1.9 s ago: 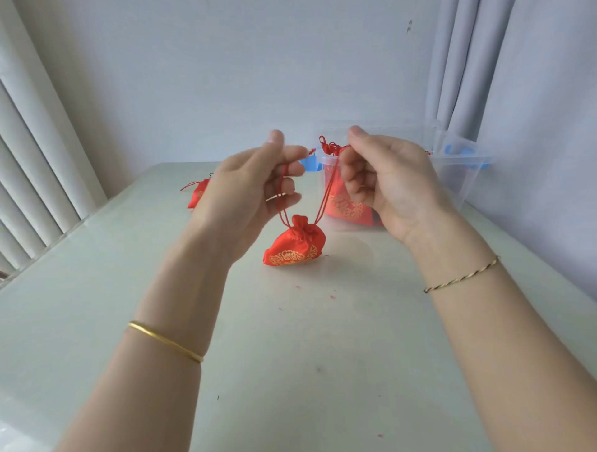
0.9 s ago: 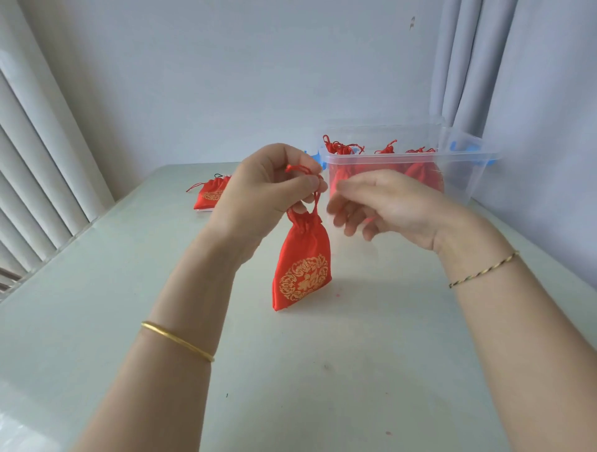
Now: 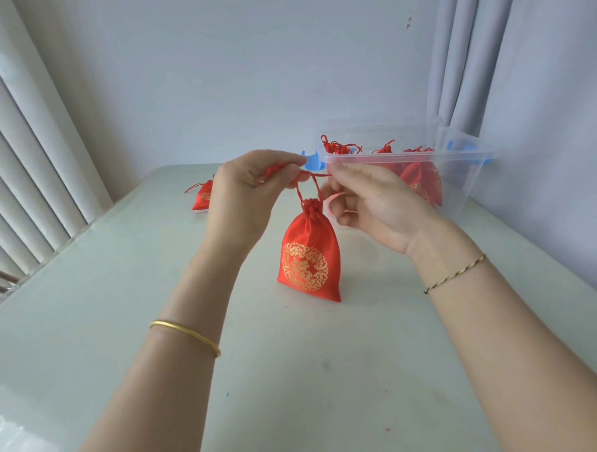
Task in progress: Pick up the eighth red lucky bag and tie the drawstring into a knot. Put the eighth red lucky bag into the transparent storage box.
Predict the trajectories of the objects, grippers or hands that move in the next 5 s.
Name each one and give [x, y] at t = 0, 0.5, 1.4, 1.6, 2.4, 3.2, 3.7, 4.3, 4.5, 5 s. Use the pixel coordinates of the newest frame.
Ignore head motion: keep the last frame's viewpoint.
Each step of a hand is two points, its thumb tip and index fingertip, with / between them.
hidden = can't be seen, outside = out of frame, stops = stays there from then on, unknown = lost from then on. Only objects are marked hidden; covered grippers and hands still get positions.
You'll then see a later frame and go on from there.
red drawstring lucky bag: [310, 254] [305, 244] [305, 253] [302, 252] [304, 246] [307, 251] [344, 231] [390, 134] [388, 165] [381, 180]
red drawstring lucky bag: [202, 197] [202, 197] [202, 197] [202, 197] [202, 197] [202, 197] [202, 197] [202, 197] [202, 197] [218, 180]
left hand: [293, 165]/[305, 157] [247, 180]/[275, 193] [305, 193]/[309, 202] [295, 187]/[298, 195] [301, 186]/[314, 176] [276, 192]/[283, 193] [320, 170]/[329, 176] [296, 167]/[299, 157] [284, 177]/[287, 167] [236, 209]/[231, 195]
right hand: [326, 165]/[335, 186] [338, 186]/[350, 199] [324, 196]/[315, 190] [299, 204]/[309, 194] [315, 194]/[330, 200] [335, 208]/[339, 208] [335, 202]/[347, 209] [406, 101]/[397, 110] [399, 128]/[393, 129] [308, 165]/[289, 166]

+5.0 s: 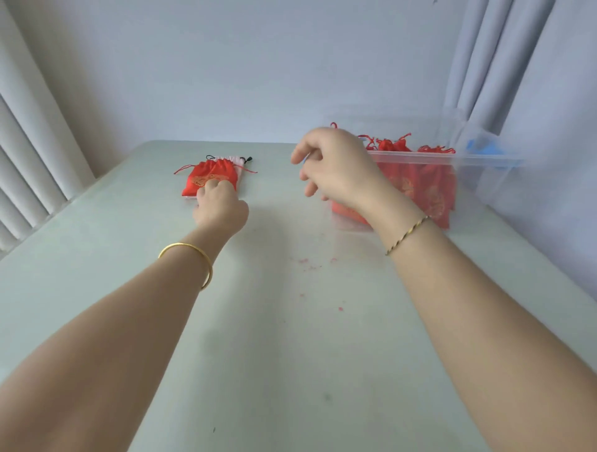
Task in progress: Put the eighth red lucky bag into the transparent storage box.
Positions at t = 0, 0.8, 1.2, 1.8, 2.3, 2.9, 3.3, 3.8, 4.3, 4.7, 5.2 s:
red drawstring lucky bag: [211, 176] [252, 216] [291, 218] [326, 252] [323, 255] [322, 248] [327, 242] [328, 275] [329, 283] [332, 282] [336, 290]
pink drawstring bag: [236, 166] [244, 202] [278, 302] stops
left hand: [230, 200]/[226, 183] [250, 238]/[256, 222] [282, 226]/[275, 205] [307, 216]/[312, 212] [321, 216]/[331, 207] [270, 216]/[272, 222] [242, 191]/[247, 210] [316, 164]/[341, 173] [347, 190]/[349, 200] [331, 186]/[334, 188] [329, 197]/[358, 174]
right hand: [317, 160]/[295, 161] [312, 233]/[298, 232] [326, 217]/[317, 234] [331, 247]/[320, 225] [368, 227]/[359, 227] [386, 204]/[387, 216] [410, 190]/[413, 205] [391, 135]/[385, 162] [365, 163]/[343, 188] [352, 187]/[362, 220] [345, 187]/[329, 204]

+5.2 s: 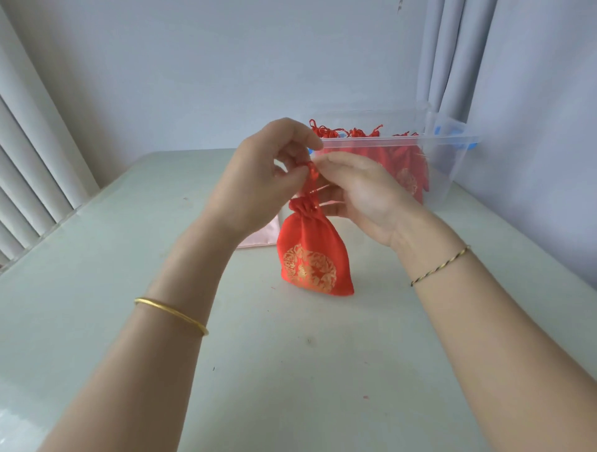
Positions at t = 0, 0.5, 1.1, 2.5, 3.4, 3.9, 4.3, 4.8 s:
red drawstring lucky bag: [313, 251] [312, 242] [286, 230] [289, 256] [306, 245] [309, 241] [319, 236] [343, 215]
left hand: [299, 170]/[319, 147] [300, 162]/[314, 152] [252, 156]/[255, 164] [298, 174]/[300, 181] [317, 175]/[320, 165] [311, 174]/[311, 173] [291, 184]/[295, 187] [339, 143]/[341, 143]
right hand: [313, 162]/[299, 175] [318, 156]/[318, 175] [330, 164]/[340, 183] [294, 188]/[306, 179] [313, 179]/[326, 185] [314, 176]/[321, 182] [341, 189]/[339, 190] [355, 190]/[358, 183]

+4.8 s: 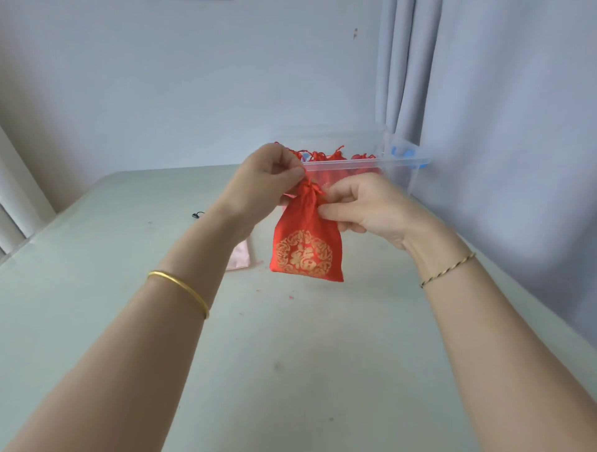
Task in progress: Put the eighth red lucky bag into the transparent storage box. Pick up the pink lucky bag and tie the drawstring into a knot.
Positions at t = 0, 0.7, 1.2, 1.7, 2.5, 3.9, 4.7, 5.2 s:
red drawstring lucky bag: [308, 237] [308, 157] stops
pink drawstring bag: [240, 255] [240, 255] [228, 233] [278, 312] [264, 274] [255, 263] [248, 290] [252, 291]
left hand: [298, 172]/[299, 172] [273, 147]/[278, 138] [238, 255]/[235, 249] [241, 265]/[231, 255] [238, 211]/[238, 208] [179, 191]/[181, 202] [268, 230]/[268, 239] [250, 225]/[259, 231]
right hand: [315, 215]/[317, 209] [354, 130]/[345, 132] [301, 211]/[291, 214] [265, 282]/[264, 244] [285, 210]/[287, 214] [329, 210]/[326, 211] [293, 177]/[282, 191] [295, 201]/[293, 190]

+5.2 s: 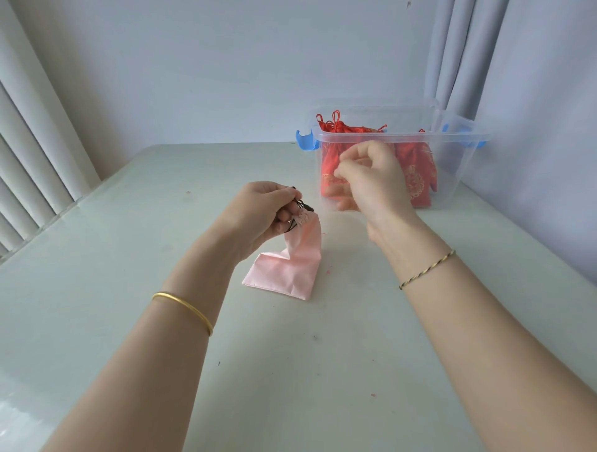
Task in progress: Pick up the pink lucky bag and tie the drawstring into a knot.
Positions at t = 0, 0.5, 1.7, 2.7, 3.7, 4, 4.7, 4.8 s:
pink drawstring bag: [293, 261] [297, 264] [306, 277] [310, 278] [282, 263] [285, 271] [289, 280] [289, 281]
left hand: [293, 194]/[302, 201] [300, 195]/[303, 202] [303, 193]/[305, 173] [302, 198]/[302, 170] [267, 182]/[261, 171] [272, 188]/[274, 182] [310, 202]/[311, 215] [309, 199]/[307, 208]
right hand: [343, 170]/[342, 158] [321, 200]/[315, 207] [304, 202]/[302, 203] [325, 197]/[321, 194] [337, 191]/[339, 203] [335, 177]/[339, 190] [318, 194]/[305, 199] [321, 202]/[310, 201]

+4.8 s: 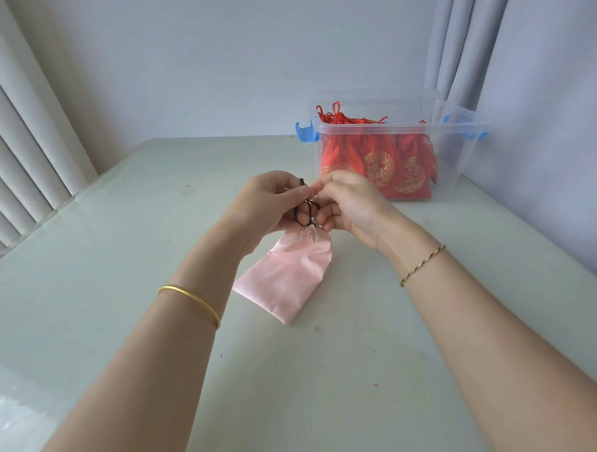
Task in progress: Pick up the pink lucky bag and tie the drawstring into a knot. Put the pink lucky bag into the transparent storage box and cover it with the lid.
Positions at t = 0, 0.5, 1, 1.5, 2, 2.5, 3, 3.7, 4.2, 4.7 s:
pink drawstring bag: [290, 274] [290, 268] [291, 266] [292, 267] [293, 243] [289, 243] [295, 238] [373, 120] [374, 133] [374, 133]
transparent plastic box lid: [380, 109] [380, 109] [380, 109] [380, 109] [380, 109] [380, 109] [380, 109] [380, 109] [386, 107] [390, 100]
left hand: [310, 191]/[308, 201] [292, 191]/[294, 195] [298, 201]/[290, 184] [311, 189]/[314, 184] [308, 189]/[305, 187] [271, 181]/[277, 185] [318, 174]/[313, 172] [329, 77]/[321, 61] [334, 82]/[329, 77] [329, 74]/[335, 62]
right hand: [321, 195]/[311, 193] [298, 208]/[300, 199] [307, 195]/[304, 205] [312, 191]/[310, 198] [309, 190]/[307, 194] [328, 192]/[330, 193] [321, 189]/[320, 187] [426, 92]/[427, 89] [464, 78]/[456, 81] [476, 67]/[477, 57]

